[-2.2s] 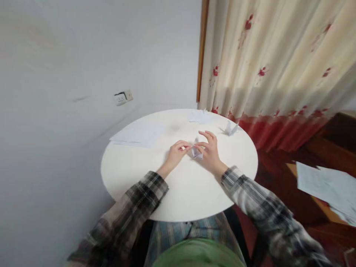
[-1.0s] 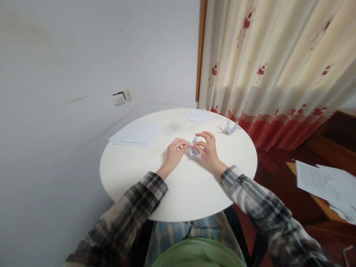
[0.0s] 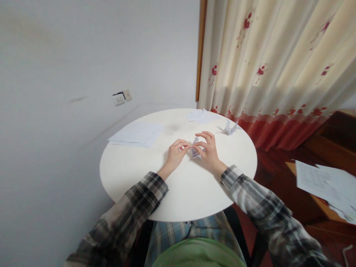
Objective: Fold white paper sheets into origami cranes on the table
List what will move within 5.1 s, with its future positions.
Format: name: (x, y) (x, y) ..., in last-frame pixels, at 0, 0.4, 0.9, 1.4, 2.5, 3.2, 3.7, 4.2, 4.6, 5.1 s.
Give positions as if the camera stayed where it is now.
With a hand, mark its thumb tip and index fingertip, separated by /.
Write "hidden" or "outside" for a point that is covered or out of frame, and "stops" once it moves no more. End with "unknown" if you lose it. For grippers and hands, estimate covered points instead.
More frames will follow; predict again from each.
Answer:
white origami crane: (196, 149) (197, 150) (196, 150) (196, 150) (189, 141) stops
left hand: (191, 146)/(191, 148) (190, 146)/(190, 145) (191, 146)/(191, 147) (193, 150)/(192, 146) (185, 143)/(185, 142) (188, 144)/(186, 141) (187, 143)/(187, 141) (187, 143)/(187, 141) (186, 143)/(187, 141) (188, 144)/(188, 143)

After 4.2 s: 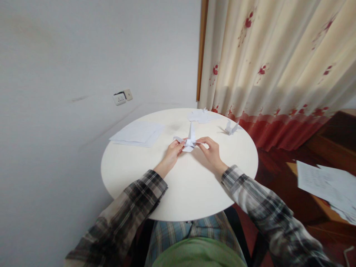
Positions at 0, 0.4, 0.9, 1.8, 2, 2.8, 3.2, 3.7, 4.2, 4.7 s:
left hand: (187, 142)/(188, 140) (186, 142)/(187, 140) (188, 143)/(188, 143) (186, 142)/(186, 142) (186, 142)/(186, 143) (195, 152)/(189, 142) (194, 150)/(188, 142) (193, 147)/(186, 140) stops
right hand: (198, 144)/(196, 144) (198, 144)/(196, 144) (198, 143)/(197, 142) (202, 141)/(203, 141) (202, 140)/(202, 141) (203, 140)/(203, 140) (202, 141)/(202, 141) (200, 141)/(201, 142) stops

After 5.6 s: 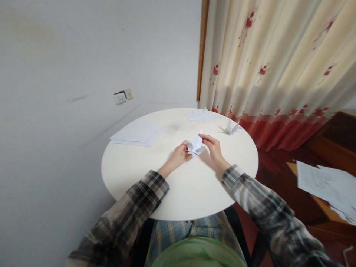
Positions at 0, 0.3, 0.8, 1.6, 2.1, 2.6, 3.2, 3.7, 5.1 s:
left hand: (193, 152)/(192, 150) (194, 151)/(192, 151) (194, 153)/(194, 151) (186, 151)/(192, 150) (196, 154)/(192, 146) stops
right hand: (204, 140)/(199, 136) (203, 141)/(199, 137) (204, 139)/(201, 137) (201, 140)/(200, 142) (200, 143)/(198, 139) (202, 144)/(199, 143) (200, 145)/(196, 143) (200, 145)/(197, 145) (198, 147)/(194, 144)

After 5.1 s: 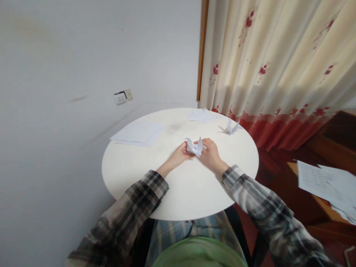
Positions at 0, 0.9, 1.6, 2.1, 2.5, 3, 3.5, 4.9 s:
white origami crane: (195, 148) (194, 149) (193, 147) (193, 148) (193, 149) (193, 148) (192, 147) (187, 140)
left hand: (197, 156)/(193, 147) (193, 154)/(191, 148) (187, 150)/(191, 148) (186, 150)/(190, 148) (186, 150)/(190, 149) (185, 149)/(189, 148) (185, 149)/(189, 147) (192, 149)/(190, 143)
right hand: (198, 146)/(194, 144) (200, 146)/(194, 145) (201, 142)/(198, 143) (200, 148)/(203, 147) (200, 148)/(204, 147) (200, 146)/(202, 145) (199, 145)/(202, 144) (198, 146)/(196, 145)

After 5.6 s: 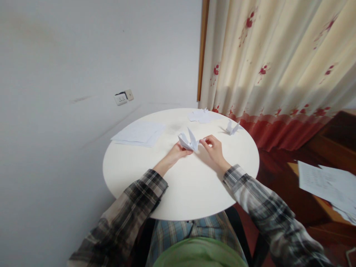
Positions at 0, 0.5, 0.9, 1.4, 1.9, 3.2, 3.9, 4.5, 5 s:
white origami crane: (190, 142) (193, 147) (193, 147) (194, 147) (195, 150) (192, 144) stops
left hand: (194, 153)/(191, 147) (190, 149)/(191, 147) (189, 149)/(191, 150) (188, 151)/(191, 150) (190, 154)/(192, 153) (186, 150)/(188, 145) (182, 147)/(186, 145) (185, 149)/(185, 145) (191, 151)/(186, 146)
right hand: (201, 141)/(202, 144) (202, 140)/(202, 146) (201, 141)/(202, 145) (201, 142)/(203, 146) (201, 143)/(204, 147) (203, 138)/(202, 142) (196, 146)/(191, 155) (194, 152)/(193, 149) (194, 151)/(193, 149)

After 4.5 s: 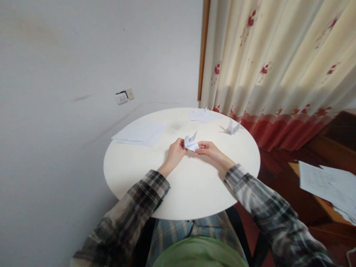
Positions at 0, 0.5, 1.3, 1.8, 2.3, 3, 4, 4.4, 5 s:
left hand: (186, 149)/(186, 145) (192, 151)/(187, 146) (185, 150)/(188, 147) (184, 150)/(188, 146) (185, 150)/(188, 145) (186, 150)/(188, 145) (191, 151)/(189, 146) (193, 155)/(191, 149) (195, 154)/(194, 151)
right hand: (195, 151)/(194, 149) (195, 151)/(194, 149) (195, 148)/(194, 152) (194, 152)/(192, 155) (193, 156)/(195, 156) (194, 149)/(196, 155) (196, 149)/(195, 149) (196, 148)/(196, 148) (203, 147)/(199, 150)

